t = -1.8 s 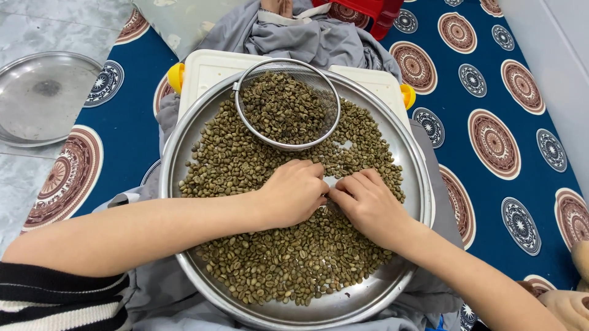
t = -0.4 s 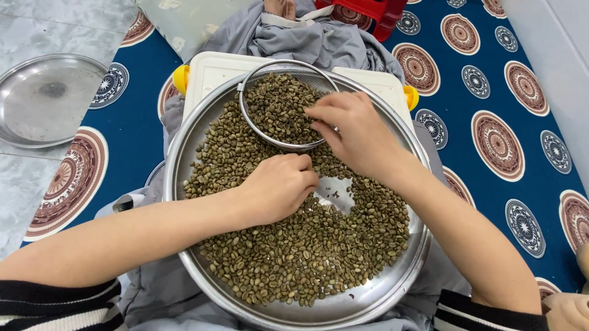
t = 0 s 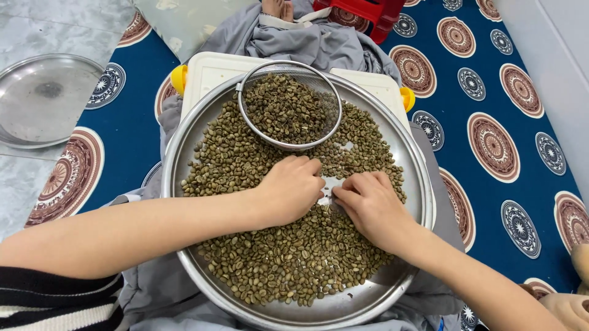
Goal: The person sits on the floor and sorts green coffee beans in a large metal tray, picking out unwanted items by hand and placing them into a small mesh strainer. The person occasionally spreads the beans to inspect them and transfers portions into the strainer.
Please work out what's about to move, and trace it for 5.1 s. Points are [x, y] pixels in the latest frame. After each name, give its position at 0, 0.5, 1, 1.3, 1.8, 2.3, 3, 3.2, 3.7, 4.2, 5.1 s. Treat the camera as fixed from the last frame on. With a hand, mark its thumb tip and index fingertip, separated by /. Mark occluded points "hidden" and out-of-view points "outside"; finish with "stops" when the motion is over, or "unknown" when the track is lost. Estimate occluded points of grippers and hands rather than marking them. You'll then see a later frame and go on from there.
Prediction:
left hand: [319, 189]/[313, 185] [326, 185]/[323, 186] [326, 188]/[323, 188] [328, 191]/[328, 184] [305, 107]/[297, 108] [278, 115]/[282, 113] [270, 122]/[277, 120] [283, 139]/[292, 138] [279, 219]/[311, 216] [276, 203]/[289, 193] [330, 191]/[321, 185]
right hand: [338, 197]/[335, 193] [336, 190]/[336, 187] [341, 192]/[340, 190] [338, 191]/[343, 191] [325, 123]/[328, 126] [333, 196]/[327, 186] [331, 157]/[330, 157] [320, 114]/[320, 113] [347, 205]/[341, 203] [335, 208]/[335, 207] [361, 192]/[348, 195]

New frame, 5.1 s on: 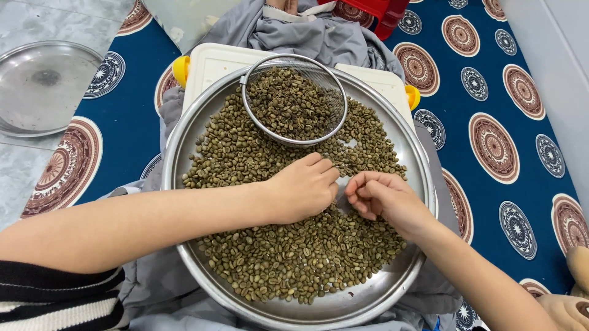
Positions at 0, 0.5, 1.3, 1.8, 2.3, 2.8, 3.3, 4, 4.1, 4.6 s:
left hand: [333, 190]/[324, 183] [323, 185]/[317, 183] [319, 178]/[326, 185] [316, 195]/[317, 199] [325, 176]/[324, 187] [307, 193]/[308, 193] [335, 184]/[329, 191] [317, 202]/[316, 206] [318, 200]/[318, 204] [331, 173]/[333, 181]
right hand: [363, 192]/[350, 194] [335, 205]/[332, 202] [370, 173]/[361, 175] [343, 196]/[338, 193] [361, 191]/[345, 195] [334, 210]/[331, 206] [367, 189]/[350, 193] [352, 202]/[350, 200] [354, 202]/[352, 203] [362, 226]/[347, 225]

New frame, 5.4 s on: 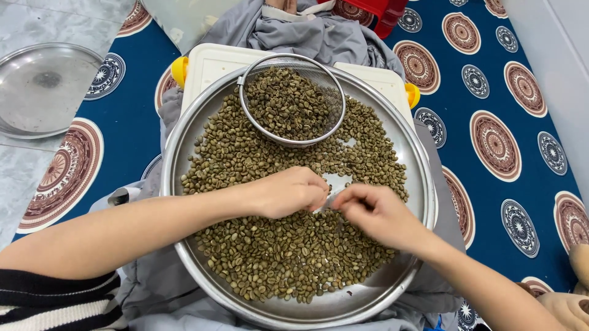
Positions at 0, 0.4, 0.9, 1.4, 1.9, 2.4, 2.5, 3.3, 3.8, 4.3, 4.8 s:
left hand: [314, 199]/[309, 215] [314, 212]/[312, 214] [324, 205]/[322, 206] [311, 211]/[316, 211] [322, 208]/[319, 205] [317, 182]/[318, 191] [320, 193]/[321, 206] [328, 184]/[332, 194] [320, 181]/[319, 191] [311, 197]/[311, 200] [322, 202]/[317, 199]
right hand: [351, 210]/[335, 209] [351, 195]/[344, 190] [349, 211]/[339, 207] [366, 198]/[358, 204] [364, 212]/[345, 209] [342, 217]/[336, 213] [341, 213]/[335, 210] [366, 176]/[357, 174] [340, 216]/[335, 213] [365, 180]/[351, 176] [343, 206]/[339, 202]

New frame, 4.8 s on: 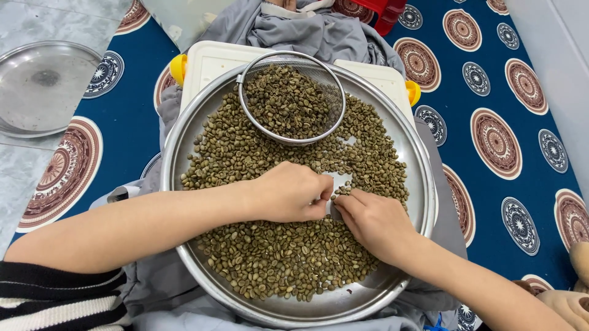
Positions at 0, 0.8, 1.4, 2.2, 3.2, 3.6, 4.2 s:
left hand: [322, 201]/[317, 197] [333, 176]/[323, 196] [307, 202]/[310, 202] [308, 194]/[306, 195] [307, 212]/[308, 212] [304, 203]/[300, 199] [307, 202]/[304, 199]
right hand: [343, 205]/[339, 201] [333, 197]/[326, 189] [345, 205]/[345, 197] [328, 208]/[324, 207] [349, 190]/[335, 192] [328, 198]/[322, 194] [353, 197]/[341, 204]

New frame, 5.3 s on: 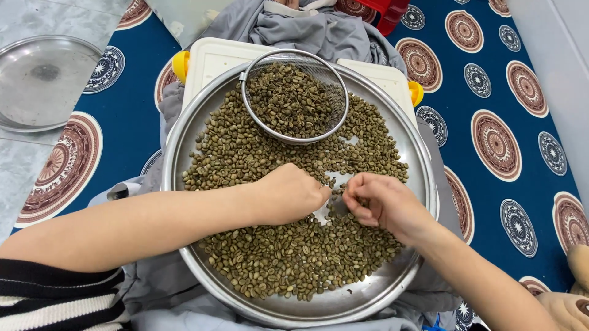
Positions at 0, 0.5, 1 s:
left hand: [312, 193]/[312, 193] [313, 171]/[316, 187] [306, 176]/[312, 178]
right hand: [357, 189]/[350, 193] [342, 193]/[331, 190] [332, 191]/[327, 187]

